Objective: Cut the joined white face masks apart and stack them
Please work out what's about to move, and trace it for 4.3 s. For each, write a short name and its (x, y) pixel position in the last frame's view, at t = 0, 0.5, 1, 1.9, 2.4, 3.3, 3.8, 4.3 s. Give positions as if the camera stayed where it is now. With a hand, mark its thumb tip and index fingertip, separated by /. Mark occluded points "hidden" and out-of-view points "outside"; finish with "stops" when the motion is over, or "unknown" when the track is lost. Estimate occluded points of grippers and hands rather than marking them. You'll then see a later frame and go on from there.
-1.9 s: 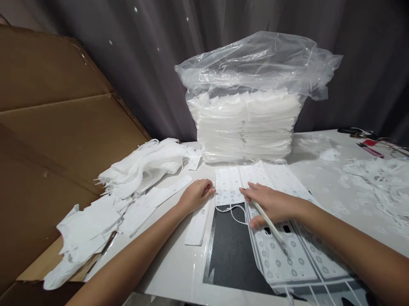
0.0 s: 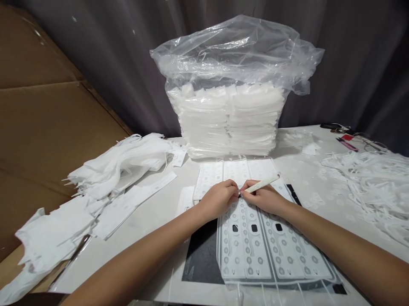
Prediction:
white craft knife: (261, 184) (261, 193) (259, 197) (270, 169) (266, 172) stops
sheet of joined white masks: (254, 218) (258, 217) (258, 219) (266, 213) (266, 214) (267, 212) (266, 215) (252, 209)
single white mask: hidden (225, 217) (125, 249) (184, 205) stops
single white mask: hidden hidden hidden hidden hidden hidden (259, 218) (114, 238)
left hand: (233, 196)/(236, 199) (202, 193)/(202, 199) (164, 189)/(167, 188) (248, 200)/(250, 202) (249, 194)/(250, 196) (249, 195)/(252, 195) (229, 191)/(232, 198) (162, 183)/(162, 184)
right hand: (243, 193)/(243, 197) (243, 196)/(245, 201) (242, 195)/(242, 202) (251, 180)/(259, 190) (251, 182)/(259, 192) (254, 181)/(262, 190) stops

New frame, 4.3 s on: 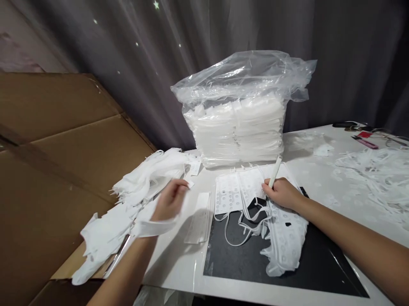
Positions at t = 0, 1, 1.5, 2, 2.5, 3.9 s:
white craft knife: (274, 173) (295, 158) (278, 181) (277, 181) (272, 176) (275, 183)
sheet of joined white masks: (264, 210) (263, 201) (255, 211) (255, 213) (256, 213) (245, 204)
single white mask: (155, 226) (200, 206) (200, 206) (200, 206) (200, 206) hidden
single white mask: hidden hidden hidden (246, 227) (247, 228) (193, 217)
left hand: (185, 186)/(185, 188) (260, 206)/(249, 180) (244, 222)/(253, 204) (252, 197)/(250, 198) (254, 194)/(256, 196) (209, 182)/(210, 178)
right hand: (264, 185)/(273, 193) (270, 162)/(272, 165) (256, 188)/(262, 194) (258, 187)/(264, 194) (258, 186)/(263, 193) (257, 191)/(264, 196)

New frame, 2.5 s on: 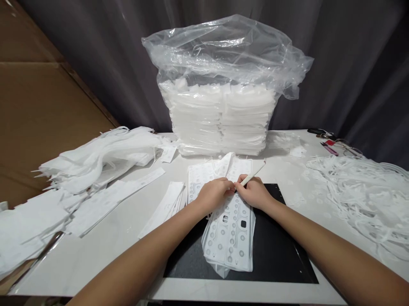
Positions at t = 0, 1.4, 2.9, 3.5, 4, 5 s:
white craft knife: (251, 174) (253, 181) (261, 169) (258, 170) stops
sheet of joined white masks: (230, 211) (220, 202) (226, 208) (223, 205) (220, 192) (221, 191)
single white mask: (219, 228) (154, 218) (160, 210) (160, 210) (160, 210) hidden
single white mask: hidden hidden (241, 221) (243, 221) outside (166, 214)
left hand: (230, 191)/(232, 193) (182, 175)/(184, 170) (245, 195)/(247, 196) (243, 194)/(244, 199) (22, 129)/(48, 148) (183, 201)/(169, 182)
right hand: (236, 183)/(239, 190) (234, 188)/(240, 194) (249, 189)/(256, 186) (250, 190)/(255, 187) (250, 194)/(256, 190) (249, 193)/(255, 191)

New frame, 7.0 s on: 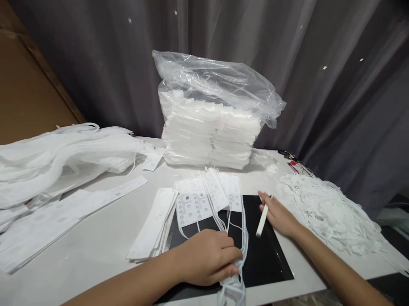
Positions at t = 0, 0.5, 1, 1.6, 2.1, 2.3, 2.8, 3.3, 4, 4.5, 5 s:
white craft knife: (263, 218) (297, 203) (298, 206) (301, 194) (298, 188) (286, 190) (257, 178) (255, 176) (294, 176) (305, 175) (317, 168)
pile of white trimmings: (329, 212) (342, 213) (340, 213) (339, 212) (339, 214) (341, 213) (329, 208) (328, 207) (336, 208) (332, 207) (328, 204)
left hand: (240, 268)/(242, 259) (238, 270)/(238, 262) (237, 264)/(238, 260) (237, 263)/(237, 260) (238, 264)/(237, 261) (237, 269)/(237, 263) (236, 265)/(238, 262) (235, 265)/(237, 263) stops
right hand: (261, 206)/(258, 193) (295, 195)/(291, 189) (294, 195)/(293, 196) (309, 185)/(303, 183) (306, 184)/(302, 181) (296, 186)/(293, 184) (256, 177)/(258, 175) (258, 177)/(260, 173) (294, 170)/(297, 168) (304, 171)/(307, 169) (310, 165)/(318, 165)

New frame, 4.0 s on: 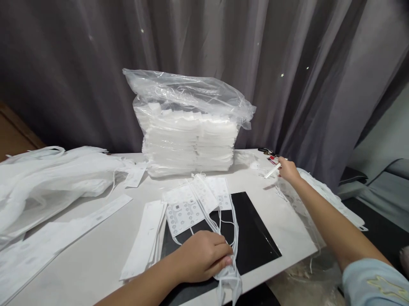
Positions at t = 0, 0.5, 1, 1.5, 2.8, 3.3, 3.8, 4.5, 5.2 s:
white craft knife: (273, 170) (281, 167) (289, 160) (322, 158) (308, 246) (257, 260) (321, 236) (280, 250) (290, 242)
sheet of joined white masks: (200, 207) (202, 206) (201, 205) (202, 204) (216, 199) stops
left hand: (230, 259)/(232, 257) (231, 257)/(232, 256) (230, 256)/(233, 256) (229, 253)/(234, 248) (247, 178)/(239, 174) (259, 185)/(253, 177) unknown
right hand: (273, 165)/(275, 163) (281, 164)/(283, 163) (284, 158)/(290, 158) (300, 160)/(300, 152) (281, 224)/(293, 243) (255, 244)/(257, 239) (296, 215)/(290, 222) (279, 242)/(271, 229) (285, 233)/(278, 214)

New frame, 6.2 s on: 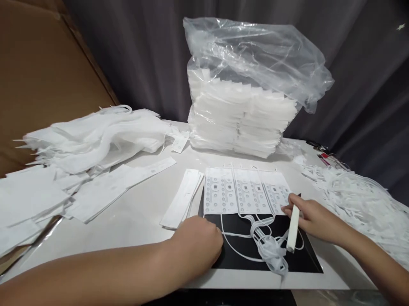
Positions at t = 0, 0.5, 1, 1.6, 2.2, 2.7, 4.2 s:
white craft knife: (294, 224) (252, 205) (253, 212) (253, 213) (254, 212) (252, 226) (247, 254)
sheet of joined white masks: (247, 195) (237, 184) (232, 181) (237, 188) stops
left hand: (206, 239)/(206, 240) (213, 207)/(220, 181) (212, 212)/(220, 182) (213, 213)/(220, 183) unknown
right hand: (285, 211)/(291, 215) (223, 208)/(226, 215) (222, 215)/(222, 220) (222, 213)/(223, 220) (222, 213)/(223, 221) (220, 217)/(223, 224) (224, 222)/(220, 232)

